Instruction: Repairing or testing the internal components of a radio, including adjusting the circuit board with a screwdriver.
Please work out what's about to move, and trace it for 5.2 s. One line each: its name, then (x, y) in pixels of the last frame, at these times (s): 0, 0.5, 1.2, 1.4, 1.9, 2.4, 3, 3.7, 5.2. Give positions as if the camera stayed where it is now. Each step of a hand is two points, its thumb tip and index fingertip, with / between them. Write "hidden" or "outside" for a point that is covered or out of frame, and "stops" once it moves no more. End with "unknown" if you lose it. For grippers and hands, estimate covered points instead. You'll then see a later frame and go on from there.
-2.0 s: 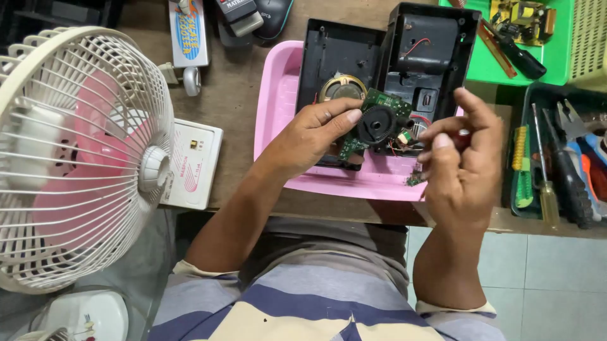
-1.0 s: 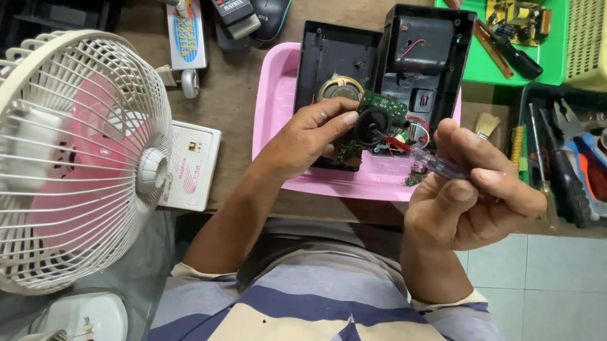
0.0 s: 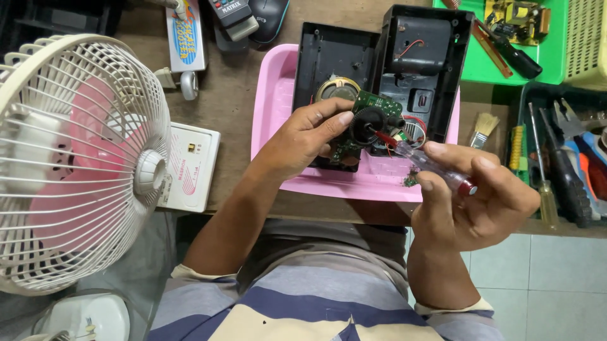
clear-handled tester screwdriver with red shaft: (421, 159) (419, 167) (410, 169) (409, 168) (407, 165) (404, 160) (411, 160) (418, 155) (418, 158)
right hand: (429, 172)/(487, 168) (433, 197)/(473, 202) (421, 197)/(457, 201) (418, 197)/(453, 201) (420, 194)/(457, 196) (417, 193)/(444, 181) (428, 181)/(450, 172) (433, 172)/(457, 156) (426, 167)/(442, 154)

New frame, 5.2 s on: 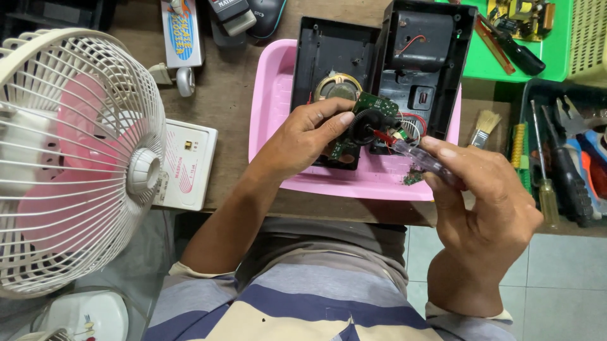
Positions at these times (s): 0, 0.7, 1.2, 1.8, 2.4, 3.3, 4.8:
clear-handled tester screwdriver with red shaft: (418, 156) (416, 155) (421, 155) (418, 156) (418, 156) (580, 106) (483, 56)
right hand: (426, 166)/(443, 152) (436, 178)/(449, 147) (438, 172)/(456, 163) (437, 174)/(454, 165) (440, 174)/(447, 163) (598, 151)/(602, 141) (519, 66)/(533, 56)

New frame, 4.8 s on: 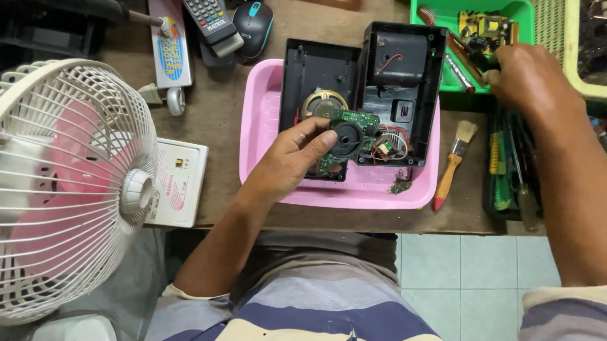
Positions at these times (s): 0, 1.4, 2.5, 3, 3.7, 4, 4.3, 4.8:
radio circuit board with black tuning wheel: (345, 139) (349, 139) (362, 146) (359, 148) stops
black-handled screwdriver: (482, 62) (449, 166) (401, 196) (388, 196) (386, 194) stops
left hand: (333, 135)/(345, 133) (338, 144)/(346, 135) (361, 170)/(354, 138) (359, 175)/(350, 142) (357, 173)/(347, 140) stops
right hand: (491, 79)/(503, 70) (470, 192)/(468, 161) (420, 223)/(418, 205) (412, 218)/(397, 202) (403, 216)/(395, 193) (394, 217)/(395, 192) (395, 214)/(392, 186) (388, 209)/(397, 192)

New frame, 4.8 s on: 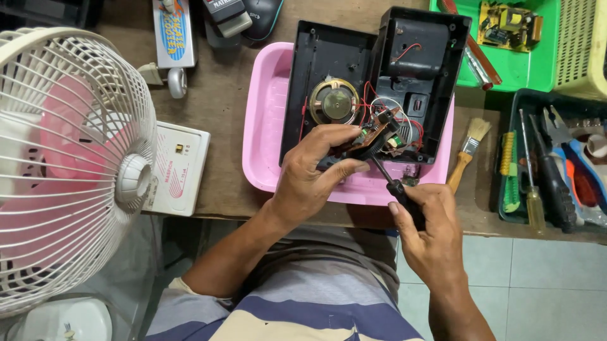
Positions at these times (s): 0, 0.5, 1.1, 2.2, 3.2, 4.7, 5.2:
radio circuit board with black tuning wheel: (368, 138) (369, 139) (368, 140) (367, 139) (366, 130) (354, 128) (356, 127)
black-handled screwdriver: (397, 190) (400, 189) (398, 190) (399, 186) (409, 182) (372, 137) (373, 139)
left hand: (364, 166)/(356, 131) (366, 168)/(358, 134) (365, 162)/(359, 130) (363, 161)/(356, 129) (343, 142)/(354, 119) (331, 129)/(339, 115) (332, 130)/(343, 112)
right hand: (395, 207)/(405, 190) (402, 203)/(409, 195) (395, 199)/(405, 189) (390, 189)/(404, 178) (407, 189)/(416, 174) (350, 149)/(371, 107) (345, 148)/(373, 106)

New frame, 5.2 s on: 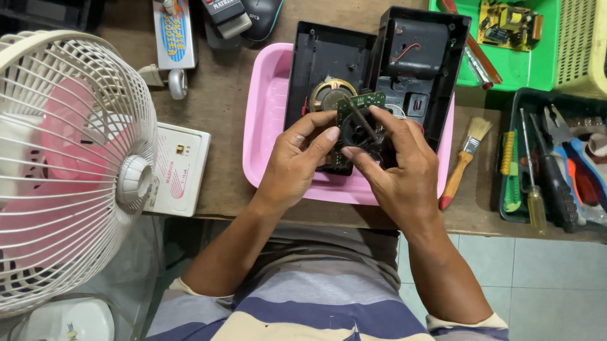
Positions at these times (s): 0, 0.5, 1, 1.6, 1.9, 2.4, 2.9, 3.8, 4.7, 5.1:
radio circuit board with black tuning wheel: (358, 129) (365, 128) (375, 133) (386, 128) (388, 128) (387, 129) (387, 129) (390, 132) (393, 140) (396, 137)
black-handled screwdriver: (375, 140) (383, 141) (399, 146) (407, 149) (411, 152) (412, 153) (415, 153) (421, 153) (433, 146) (435, 141)
left hand: (333, 132)/(344, 114) (342, 141)/(350, 114) (351, 149)/(366, 125) (358, 148)/(365, 116) (361, 151)/(368, 135) (361, 154)/(363, 148) (346, 147)/(360, 135) (364, 154)/(365, 151) (349, 149)/(360, 140) (364, 146)/(364, 137)
right hand: (347, 149)/(374, 107) (360, 151)/(383, 109) (370, 157)/(395, 120) (375, 165)/(406, 130) (378, 166)/(410, 132) (380, 165)/(412, 129) (383, 164)/(415, 130) (385, 168)/(417, 134) (386, 179)/(421, 150) (389, 178)/(423, 149)

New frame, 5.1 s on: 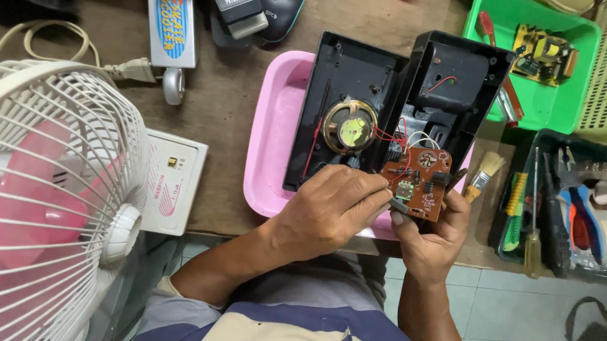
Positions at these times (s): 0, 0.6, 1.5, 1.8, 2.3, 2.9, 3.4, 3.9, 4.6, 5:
black-handled screwdriver: (452, 185) (451, 177) (436, 191) (432, 192) (431, 194) (431, 194) (430, 194) (440, 198) (459, 182) (468, 174)
left hand: (388, 202)/(389, 192) (386, 197)/(387, 191) (387, 190)/(391, 184) (386, 188)/(390, 182) (386, 188)/(394, 181) (390, 192)/(395, 186) (394, 197)/(392, 194) (401, 206)/(398, 196) (403, 218)/(404, 199) (400, 226)/(395, 189)
right hand: (398, 214)/(439, 190) (396, 214)/(439, 183) (395, 206)/(436, 175) (394, 204)/(434, 173) (392, 204)/(434, 176) (390, 203)/(433, 175) (390, 204)/(432, 175) (408, 221)/(433, 178) (423, 217)/(442, 187) (435, 223)/(444, 185)

